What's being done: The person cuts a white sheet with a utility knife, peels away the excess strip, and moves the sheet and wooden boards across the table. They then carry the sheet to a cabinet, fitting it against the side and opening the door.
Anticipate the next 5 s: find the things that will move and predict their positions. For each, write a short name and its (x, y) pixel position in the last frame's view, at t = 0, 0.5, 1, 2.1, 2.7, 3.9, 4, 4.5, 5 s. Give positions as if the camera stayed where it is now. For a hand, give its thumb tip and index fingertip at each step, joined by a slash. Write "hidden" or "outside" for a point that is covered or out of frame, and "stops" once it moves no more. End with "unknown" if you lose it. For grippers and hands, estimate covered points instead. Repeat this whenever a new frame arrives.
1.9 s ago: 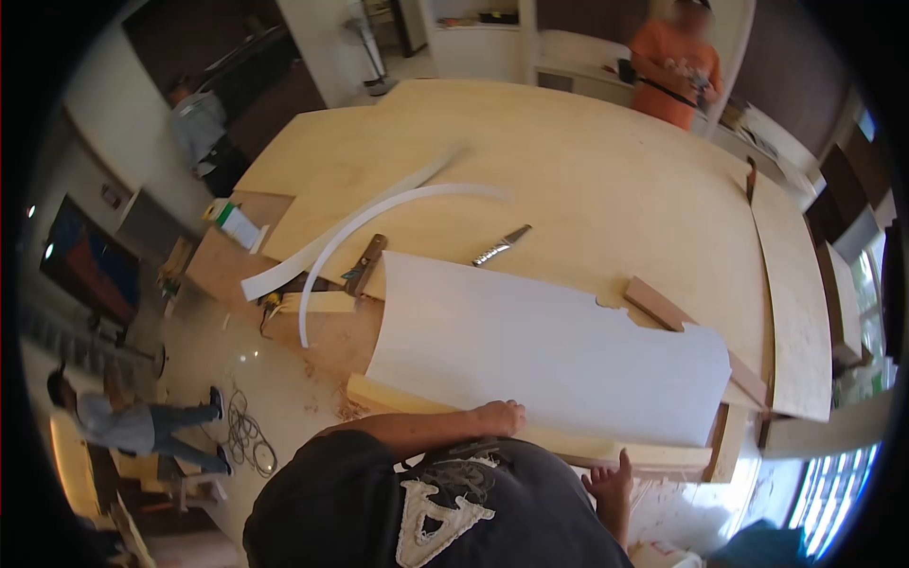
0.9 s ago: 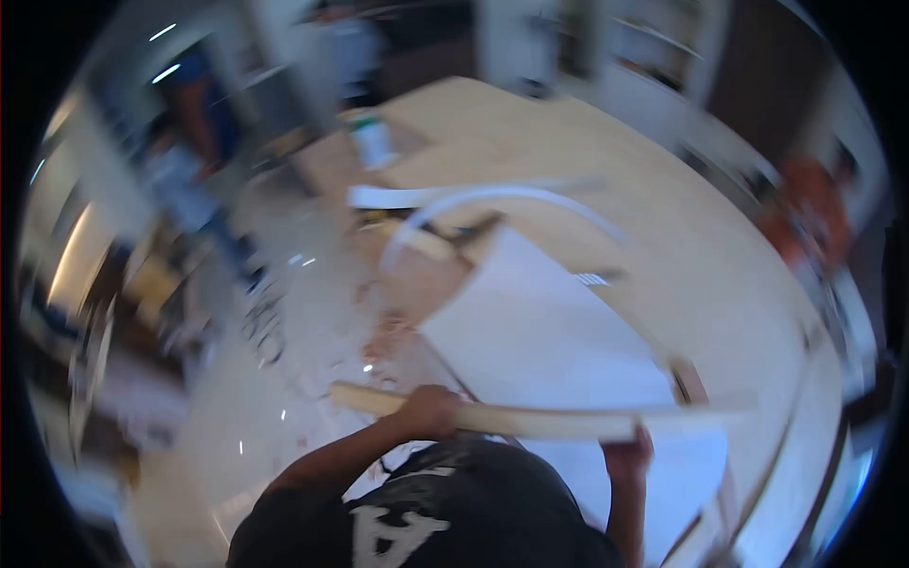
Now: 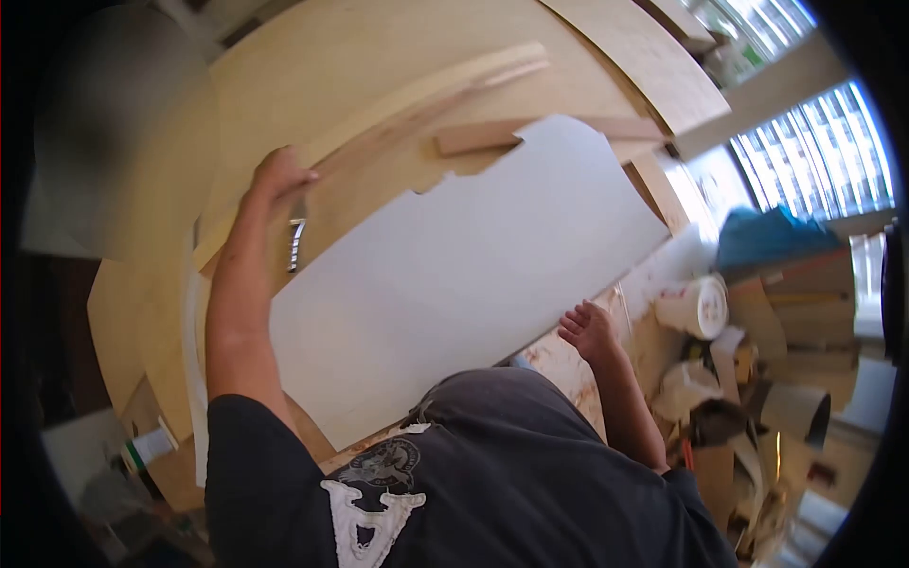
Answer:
long pale wooden beam: (348, 139) (368, 132) stops
large white notched laminate sheet: (454, 277) (482, 274) (481, 259) (443, 289) (439, 311) (479, 288) (480, 273) (500, 254) (507, 270)
left hand: (313, 176)/(295, 164) (484, 227)/(486, 194) (475, 197)/(462, 180) (317, 298)/(287, 273) (322, 328)/(319, 319) (483, 249)/(469, 215) (526, 209)/(507, 176) (564, 172)/(552, 174) (614, 195)/(608, 203)
right hand: (585, 301)/(575, 307) (580, 282)/(569, 288) (571, 277)/(565, 281) (510, 339)/(494, 348) (475, 364)/(470, 367) (651, 257)/(648, 271) (656, 245)/(650, 261) (647, 243)/(643, 249) (642, 245)/(640, 247)

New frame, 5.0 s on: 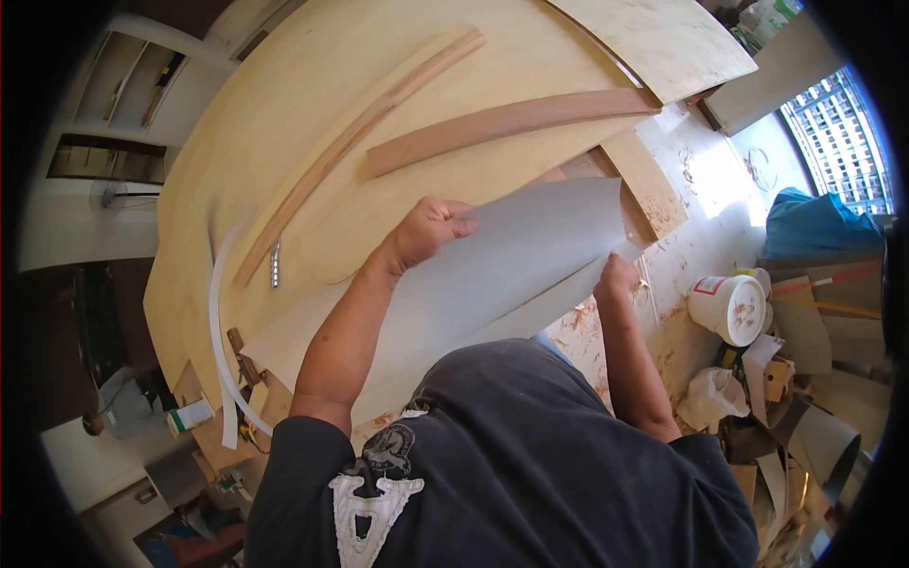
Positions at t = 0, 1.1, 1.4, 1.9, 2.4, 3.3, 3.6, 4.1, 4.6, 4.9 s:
large white notched laminate sheet: (462, 277) (392, 279) (392, 279) (392, 279) (404, 306) (438, 325) (469, 314) (557, 323) (679, 319) (711, 326)
wide white laminate strip: (511, 321) (450, 357) (341, 364) (201, 331) (220, 326) stops
left hand: (480, 218)/(476, 228) (442, 341)/(431, 340) (336, 354)/(327, 354) (192, 315)/(183, 305) (268, 365)/(262, 359) (259, 436)/(253, 435) (272, 424)/(269, 422) (355, 418)/(354, 416) (623, 440)/(626, 437) (703, 402)/(706, 399)
right hand: (610, 250)/(613, 251) (577, 186)/(555, 179) (484, 194)/(465, 190) (380, 322)/(369, 320) (359, 312)/(391, 296) (545, 320)/(506, 293) (628, 405)/(599, 361) (652, 464)/(653, 433) (759, 441)/(757, 424) (786, 426)/(785, 410)

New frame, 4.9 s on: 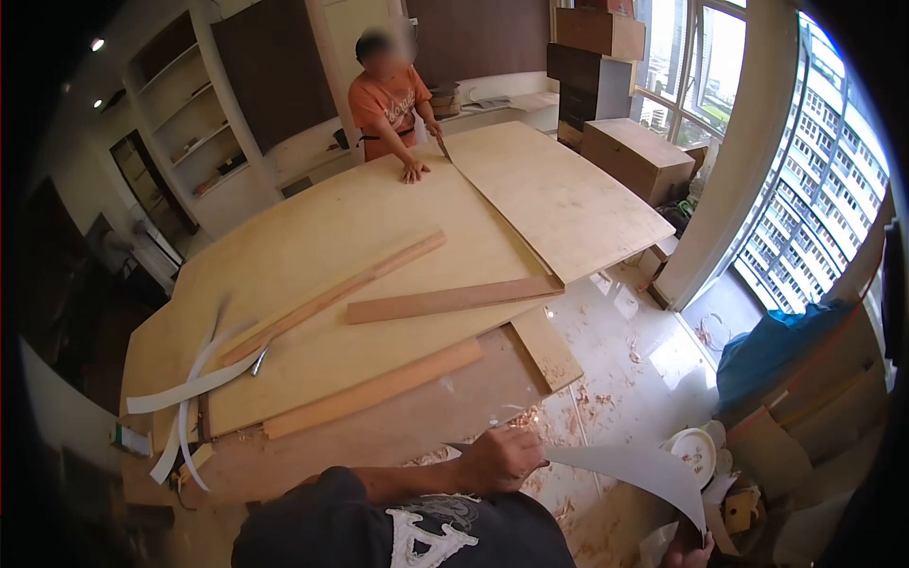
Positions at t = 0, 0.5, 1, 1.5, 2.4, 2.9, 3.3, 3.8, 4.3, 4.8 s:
large white notched laminate sheet: (625, 466) (711, 408) (731, 386) (772, 311) (738, 209) (657, 152) (632, 202) (594, 179) (571, 161) (566, 144)
left hand: (538, 466)/(537, 460) (633, 361)/(629, 357) (643, 338)/(639, 338) (678, 309)/(673, 310) (739, 240)/(725, 208) (687, 186)/(676, 177) (664, 176)/(660, 176) (643, 149)/(636, 150) (625, 140)/(615, 139) (596, 110)/(590, 111)
right hand: (712, 518)/(706, 504) (786, 443)/(781, 431) (804, 381)/(802, 378) (794, 292)/(794, 290) (746, 184)/(743, 177) (684, 136)/(681, 133) (694, 180)/(693, 182) (695, 189)/(689, 195) (686, 183)/(680, 180) (653, 149)/(651, 147)

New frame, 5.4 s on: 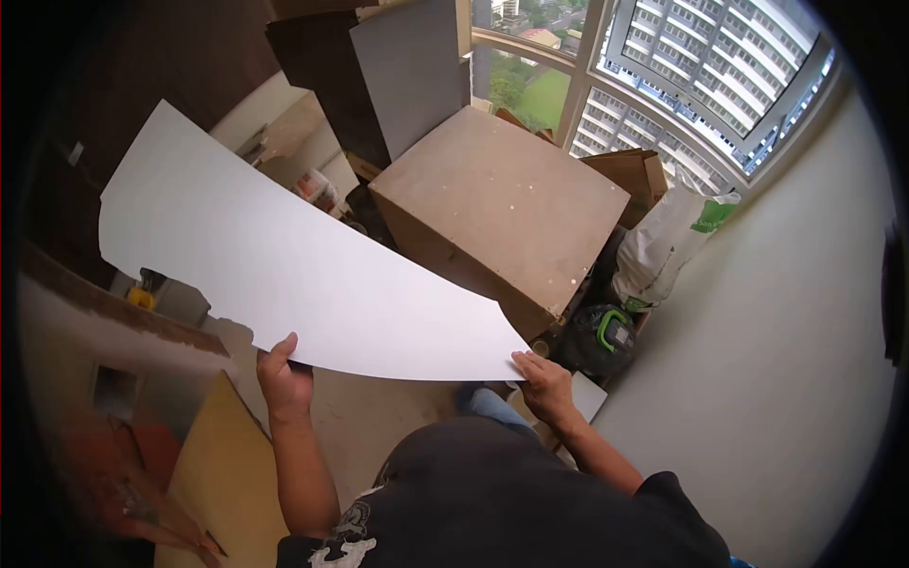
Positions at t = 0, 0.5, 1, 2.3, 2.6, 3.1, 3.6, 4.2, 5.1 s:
large white notched laminate sheet: (298, 277) (332, 195) (455, 194) (680, 356) (670, 378) (678, 403) (646, 364) (636, 359) (636, 359)
left hand: (292, 339)/(278, 308) (363, 204)/(362, 183) (452, 185)/(459, 175) (718, 375)/(717, 370) (719, 381)/(718, 369) (706, 424)/(702, 415) (698, 345)/(695, 345) (597, 356)/(594, 358) (536, 393)/(541, 396)
right hand: (526, 375)/(517, 356) (559, 298)/(554, 276) (594, 334)/(596, 311) (612, 518)/(610, 521) (585, 519)/(578, 523) (567, 535)/(558, 540) (633, 452)/(626, 463) (519, 439)/(532, 457) outside

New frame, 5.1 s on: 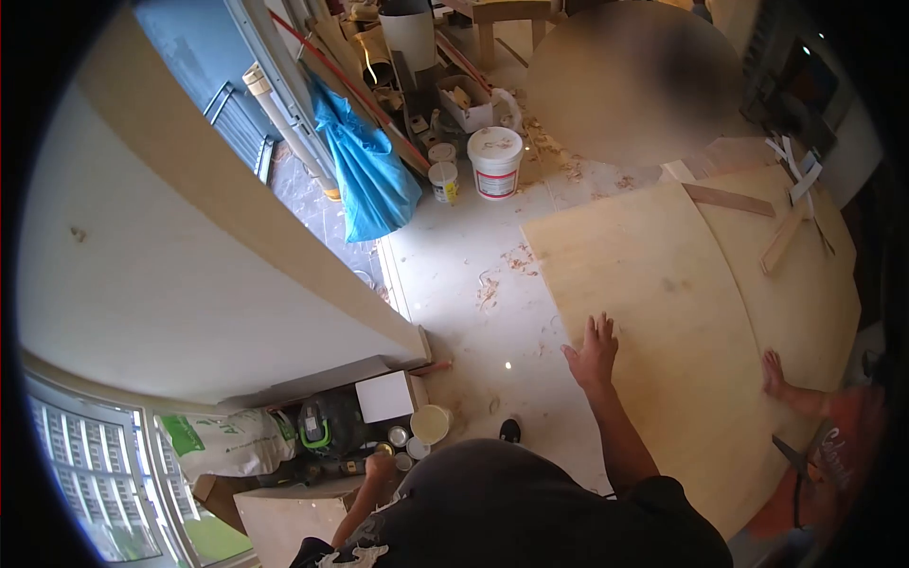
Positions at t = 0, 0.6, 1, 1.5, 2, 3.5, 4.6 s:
left hand: (392, 471)/(391, 464) (446, 321)/(441, 316) (475, 226)/(471, 226) (431, 217)/(425, 215) (506, 178)/(506, 177) (569, 146)/(567, 147) (570, 144)/(568, 145)
right hand: (566, 348)/(594, 318) (570, 334)/(591, 298) (577, 328)/(595, 291) (578, 325)/(598, 297) (551, 338)/(527, 341) (557, 278)/(542, 285) (563, 267)/(545, 277)

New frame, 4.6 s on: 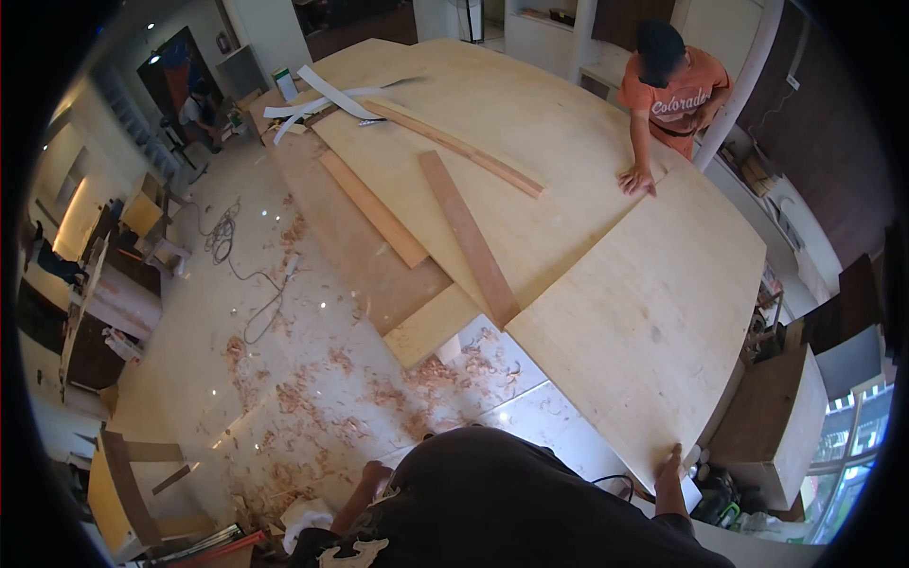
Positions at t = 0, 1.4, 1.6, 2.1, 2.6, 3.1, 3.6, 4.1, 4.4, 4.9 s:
flat reddish-brown wooden board: (469, 237) (469, 237) (469, 237) (463, 222) (451, 224) (453, 227) (436, 221) stops
left hand: (393, 471)/(389, 470) (381, 490)/(375, 490) (361, 482)/(356, 482) (301, 470)/(302, 476) (297, 435)/(294, 436) (254, 331)/(251, 334) (273, 258)/(273, 257) (346, 126)/(350, 115) (404, 119)/(417, 101) (419, 125)/(428, 115)
right hand: (679, 442)/(669, 451) (546, 350)/(565, 321) (491, 319)/(504, 287) (495, 305)/(513, 276) (474, 288)/(504, 282) (469, 274)/(507, 277) (410, 256)/(436, 240) (357, 236)/(378, 234) (310, 274)/(324, 285) (291, 285)/(300, 300)

